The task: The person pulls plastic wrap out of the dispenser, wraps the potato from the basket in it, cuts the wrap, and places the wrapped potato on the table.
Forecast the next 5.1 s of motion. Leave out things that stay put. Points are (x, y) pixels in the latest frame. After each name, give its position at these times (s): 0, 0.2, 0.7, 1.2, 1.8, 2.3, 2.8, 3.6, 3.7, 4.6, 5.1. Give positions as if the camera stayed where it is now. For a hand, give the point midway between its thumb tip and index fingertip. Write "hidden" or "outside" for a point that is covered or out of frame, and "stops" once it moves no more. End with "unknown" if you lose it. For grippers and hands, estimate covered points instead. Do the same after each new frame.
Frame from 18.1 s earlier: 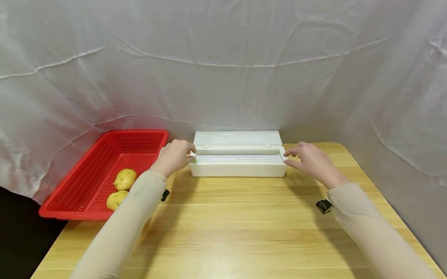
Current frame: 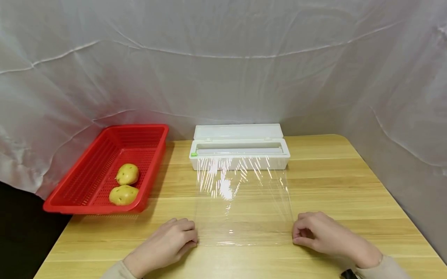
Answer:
left hand: (196, 245) (196, 246) (193, 251) (193, 247) (193, 248) (192, 250) (191, 243) (177, 213) (174, 207) (147, 169) (137, 161)
right hand: (295, 242) (295, 243) (296, 248) (293, 243) (294, 244) (294, 245) (292, 244) (291, 240) (291, 239) (293, 228) (296, 221)

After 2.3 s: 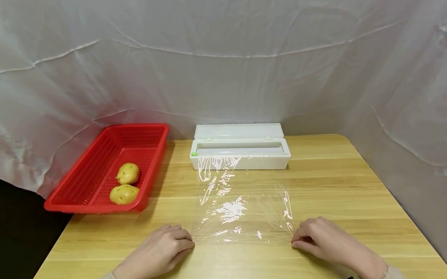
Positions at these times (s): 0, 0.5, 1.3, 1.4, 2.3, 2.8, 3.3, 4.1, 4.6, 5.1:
left hand: (193, 250) (191, 243) (177, 212) (175, 207) (147, 169) (138, 161) (134, 159) (127, 156) (128, 158) (133, 165)
right hand: (294, 245) (293, 244) (291, 240) (291, 239) (293, 228) (297, 221) (299, 219) (300, 219) stops

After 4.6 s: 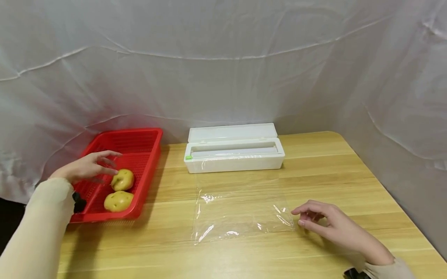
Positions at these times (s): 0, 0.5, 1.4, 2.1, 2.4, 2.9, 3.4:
yellow potato: (123, 180) (123, 180) (123, 180) (121, 169) (122, 164) (136, 163) (164, 172)
left hand: (122, 164) (127, 170) (131, 178) (129, 166) (130, 161) (142, 161) (170, 170)

